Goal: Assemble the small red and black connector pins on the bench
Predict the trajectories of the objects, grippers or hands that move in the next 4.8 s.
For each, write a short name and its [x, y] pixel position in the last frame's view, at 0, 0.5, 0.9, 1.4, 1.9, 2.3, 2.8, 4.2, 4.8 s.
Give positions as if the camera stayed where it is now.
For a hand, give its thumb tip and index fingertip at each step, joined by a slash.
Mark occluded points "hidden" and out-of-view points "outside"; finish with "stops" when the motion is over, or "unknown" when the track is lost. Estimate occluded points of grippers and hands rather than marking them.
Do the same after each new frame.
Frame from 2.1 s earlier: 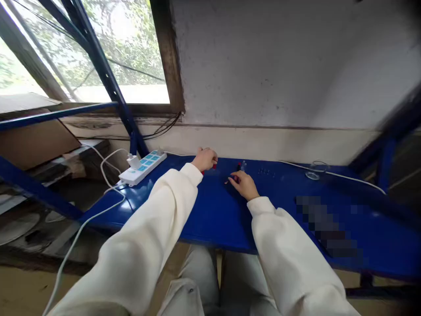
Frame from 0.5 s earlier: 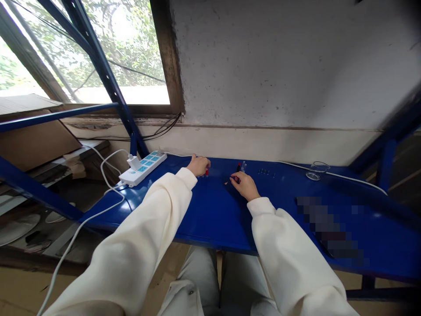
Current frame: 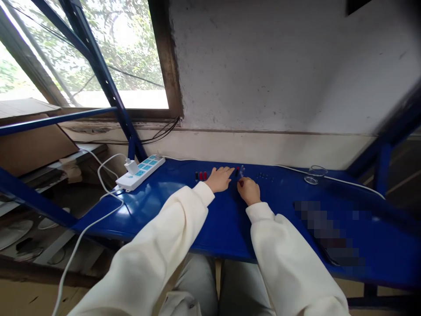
small black connector with silvery end: [238, 172] [234, 175] [231, 178] [226, 181] [223, 181] [219, 178] [216, 178] [226, 178] [212, 175]
left hand: [230, 179]/[235, 169] [237, 178]/[239, 171] [236, 174]/[236, 174] [228, 182]/[227, 180] [225, 182]/[224, 181] [222, 179]/[219, 178] [219, 177]/[217, 177] [227, 181]/[229, 179] [210, 173]/[211, 171]
right hand: [240, 183]/[239, 183] [243, 183]/[240, 179] [243, 183]/[240, 177] [237, 181]/[239, 176] [237, 183]/[238, 177] [238, 175]/[236, 173] [239, 173]/[237, 175] [235, 185]/[233, 173] [234, 185]/[230, 174]

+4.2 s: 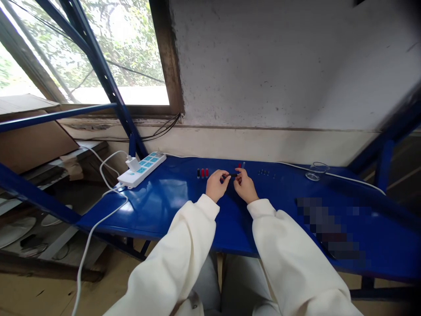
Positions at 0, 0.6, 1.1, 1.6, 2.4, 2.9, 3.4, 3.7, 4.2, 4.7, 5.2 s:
small black connector with silvery end: [228, 175] [214, 172] stops
small red connector with silvery end: [239, 166] [239, 166] [239, 166] [239, 166] [239, 166] [239, 166] [236, 170] [234, 172] [231, 176] [227, 174] [226, 173]
left hand: [230, 177]/[231, 175] [212, 169]/[213, 168] [210, 170]/[211, 170] [209, 169]/[212, 170] [211, 170]/[212, 169] [234, 174]/[239, 163] [238, 172]/[241, 166] [237, 170]/[239, 170] [226, 179]/[228, 178] [223, 175]/[223, 175] [222, 175]/[222, 175]
right hand: [237, 181]/[235, 169] [235, 182]/[232, 171] [236, 181]/[231, 171] [235, 182]/[231, 171] [238, 181]/[233, 178] [243, 181]/[242, 175] [244, 180]/[242, 174] [244, 180]/[242, 173] [237, 175]/[239, 169] [239, 173]/[239, 169] [245, 166]/[243, 168]

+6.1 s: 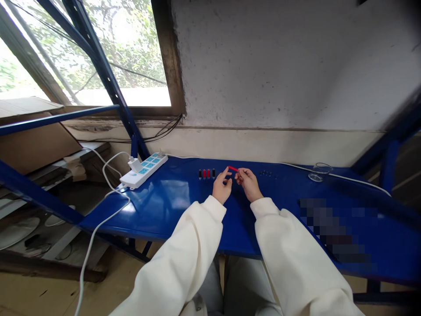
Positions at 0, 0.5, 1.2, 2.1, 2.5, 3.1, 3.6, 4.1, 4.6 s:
small red connector with silvery end: [233, 169] [231, 168] [224, 174] [220, 172] [220, 172] [220, 172] [220, 172] [224, 172] [228, 172]
left hand: [232, 180]/[230, 167] [229, 180]/[229, 165] [213, 177]/[216, 173] [215, 175]/[216, 175] [225, 178]/[224, 188] [224, 177]/[224, 186] [224, 180]/[220, 168] [223, 176]/[220, 164] [223, 173]/[226, 170]
right hand: [240, 170]/[240, 171] [234, 173]/[234, 172] [223, 179]/[224, 178] [223, 178]/[225, 175] [236, 180]/[234, 180] [235, 182]/[232, 182] [235, 180]/[232, 181] [233, 180]/[230, 180] [237, 175]/[234, 177]

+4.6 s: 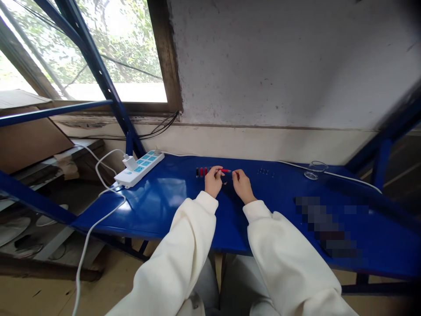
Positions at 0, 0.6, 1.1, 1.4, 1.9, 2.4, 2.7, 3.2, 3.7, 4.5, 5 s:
small black connector with silvery end: [211, 170] [211, 170] [211, 170] [211, 170] [211, 170] [211, 170] [211, 170] [211, 170] [215, 171] [222, 174] [229, 173]
small red connector with silvery end: [225, 170] [226, 171] [224, 176] [223, 176] [226, 176] [239, 164] stops
left hand: [220, 171]/[223, 168] [222, 168]/[223, 169] [224, 170]/[223, 172] [223, 170]/[225, 173] [222, 172]/[224, 172] [229, 182]/[232, 183] [229, 183]/[232, 184] [228, 182]/[230, 181] [217, 177]/[209, 163] [220, 170]/[220, 171] [227, 171]/[227, 172]
right hand: [234, 173]/[232, 175] [241, 168]/[236, 178] [228, 174]/[226, 176] [225, 178]/[224, 179] [226, 177]/[228, 179] [238, 166]/[239, 168] [239, 168]/[239, 168] [239, 168]/[240, 169] [241, 171]/[243, 170] [233, 173]/[231, 177] [237, 169]/[235, 180]

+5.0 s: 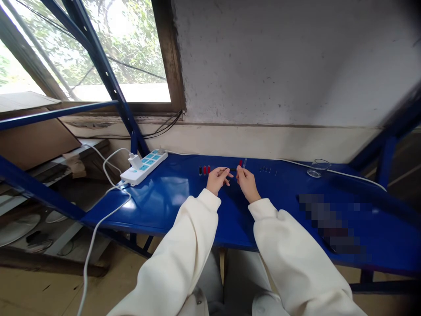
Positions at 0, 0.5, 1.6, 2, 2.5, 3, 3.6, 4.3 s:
small black connector with silvery end: [232, 170] [230, 171] [230, 172] [225, 168] [228, 171] [229, 172] [243, 167] [242, 167]
left hand: [230, 169]/[230, 170] [227, 167]/[227, 172] [225, 166]/[225, 175] [219, 164]/[220, 173] [229, 168]/[228, 172] [227, 169]/[230, 169] [232, 174]/[234, 175] [236, 177]/[238, 180]
right hand: [240, 167]/[238, 177] [238, 168]/[236, 177] [237, 169]/[235, 179] [241, 167]/[239, 179] [231, 171]/[230, 174] [228, 176]/[228, 178] [242, 170]/[244, 171] [243, 169]/[243, 169]

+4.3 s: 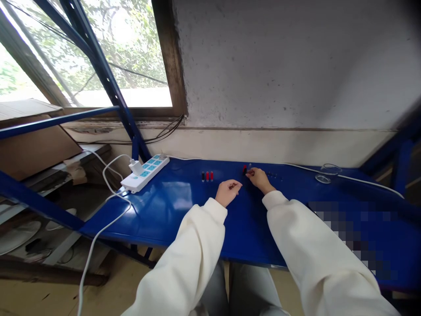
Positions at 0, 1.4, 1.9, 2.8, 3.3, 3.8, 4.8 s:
small red connector with silvery end: [212, 176] [227, 177] [234, 178] [231, 180] [231, 184] [242, 178] [246, 175]
left hand: [241, 184]/[243, 186] [224, 176]/[226, 174] [230, 174]/[231, 178] [229, 173]/[228, 177] [232, 176]/[231, 176] [232, 181]/[232, 178] [235, 185]/[239, 184]
right hand: [247, 175]/[247, 174] [241, 178]/[240, 182] [244, 175]/[242, 184] [238, 178]/[237, 176] [232, 185]/[231, 185] [240, 180]/[242, 183] [246, 178]/[247, 179]

